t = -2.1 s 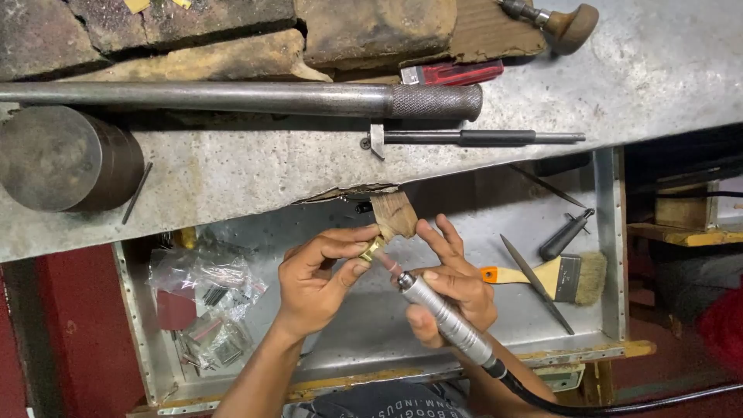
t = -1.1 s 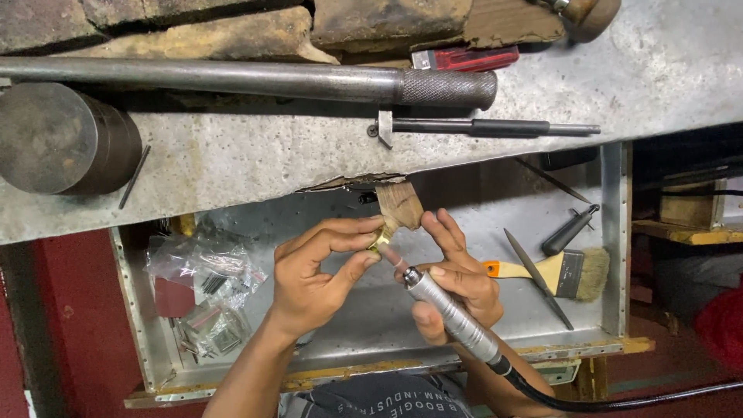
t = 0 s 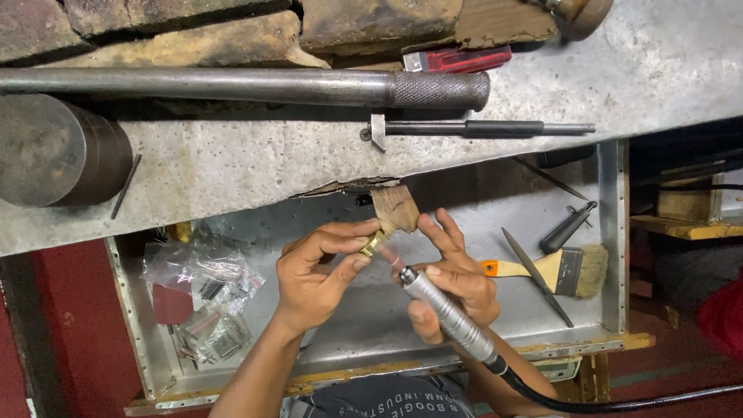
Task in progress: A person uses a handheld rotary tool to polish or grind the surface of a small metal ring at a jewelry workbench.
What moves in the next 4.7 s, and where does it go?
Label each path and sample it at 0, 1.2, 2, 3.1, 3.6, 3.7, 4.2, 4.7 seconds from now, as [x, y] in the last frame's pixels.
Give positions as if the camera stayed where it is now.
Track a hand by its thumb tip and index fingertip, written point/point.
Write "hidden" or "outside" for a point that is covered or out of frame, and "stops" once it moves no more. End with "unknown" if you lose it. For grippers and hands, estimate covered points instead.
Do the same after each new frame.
small gold ring: [373, 244] [375, 244] [374, 245] [375, 246] [379, 243] [376, 245] [373, 244] [354, 251]
silver rotary tool handpiece: [448, 315] [449, 318] [452, 308] [449, 313] [447, 316] [451, 309] [446, 313] [463, 306]
left hand: [366, 259]/[363, 247] [364, 258]/[363, 246] [366, 258]/[362, 247] [369, 259]/[364, 248] [368, 259]/[367, 247] [368, 256]/[365, 245] [369, 255]/[366, 246] [355, 261]/[360, 231]
right hand: [419, 309]/[429, 274] [420, 317]/[428, 281] [422, 305]/[430, 265] [415, 307]/[431, 274] [412, 317]/[428, 277] [412, 298]/[429, 270] [406, 302]/[422, 275] [423, 295]/[440, 265]

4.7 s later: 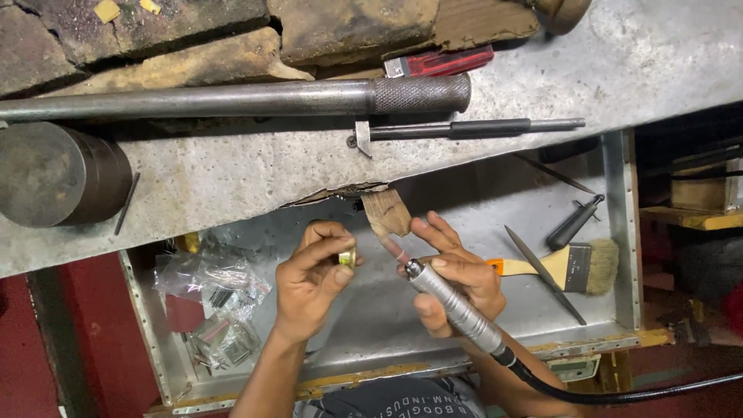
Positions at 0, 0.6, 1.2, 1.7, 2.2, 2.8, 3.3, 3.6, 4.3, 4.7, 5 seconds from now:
small gold ring: [347, 257] [358, 252] [368, 248] [369, 248] [368, 249] [369, 247] [370, 247] [368, 248] stops
silver rotary tool handpiece: [456, 308] [452, 311] [447, 316] [447, 315] [445, 314] [444, 318] [447, 319] [446, 316] [439, 318] [441, 320] [444, 315]
left hand: [349, 266]/[353, 237] [353, 264]/[352, 253] [361, 263]/[359, 249] stops
right hand: [417, 298]/[432, 267] [408, 305]/[424, 274] [412, 315]/[421, 280] [411, 310]/[420, 276] [412, 309]/[425, 278] [409, 317]/[419, 280] [414, 313]/[421, 280] [414, 309]/[422, 277] [405, 315]/[414, 279] [409, 317]/[418, 284] [413, 308]/[420, 276]

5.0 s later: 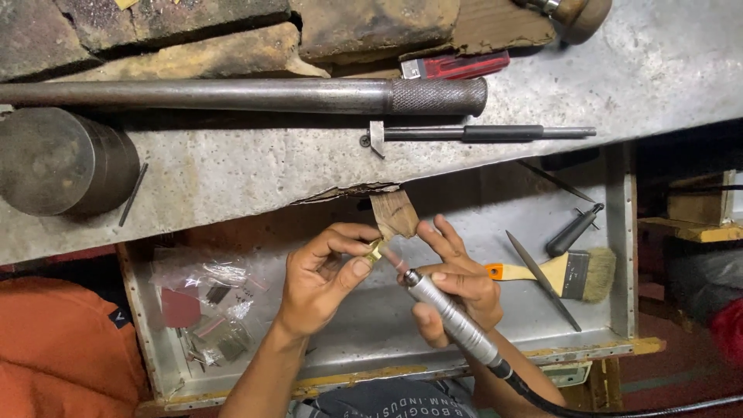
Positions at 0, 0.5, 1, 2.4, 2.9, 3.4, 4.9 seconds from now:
right hand: [420, 309]/[429, 277] [422, 314]/[428, 283] [418, 319]/[425, 290] [424, 310]/[434, 283] [419, 321]/[430, 293] [426, 314]/[433, 283] [421, 320]/[427, 289]

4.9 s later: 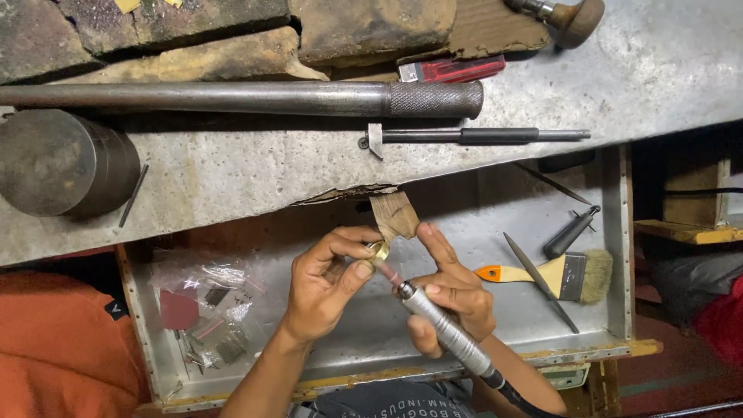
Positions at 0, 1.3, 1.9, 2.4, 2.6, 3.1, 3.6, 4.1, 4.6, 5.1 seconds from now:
silver rotary tool handpiece: [446, 327] [448, 326] [445, 328] [446, 326] [450, 322] [448, 319] [459, 319] [468, 319] [451, 326] [452, 326]
left hand: [368, 265]/[371, 258] [368, 265]/[369, 257] [368, 265]/[369, 258] [369, 266]/[370, 257] [368, 266]/[369, 256] [367, 266]/[368, 256] [360, 266]/[364, 245] [383, 263]/[374, 237] [369, 251]/[361, 244] [382, 254]/[378, 249]
right hand: [419, 320]/[424, 289] [422, 320]/[430, 289] [418, 320]/[429, 293] [421, 321]/[432, 292] [422, 314]/[433, 285] [421, 310]/[429, 280] [430, 312]/[439, 277] [442, 306]/[449, 279] [420, 318]/[432, 287] [425, 314]/[438, 287]

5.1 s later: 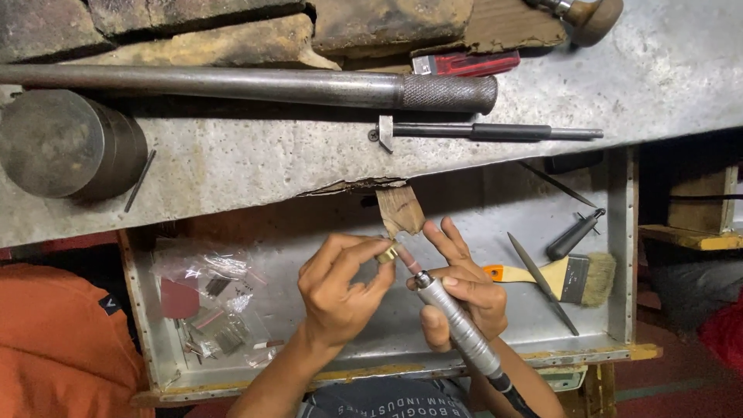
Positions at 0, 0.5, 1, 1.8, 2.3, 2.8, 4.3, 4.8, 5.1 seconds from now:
left hand: [388, 249]/[384, 244] [389, 243]/[384, 245] [388, 242]/[381, 249] [386, 242]/[381, 247] [384, 242]/[381, 247] [385, 244]/[378, 257] [389, 243]/[382, 247] [384, 245]/[382, 238] [386, 243]/[384, 236]

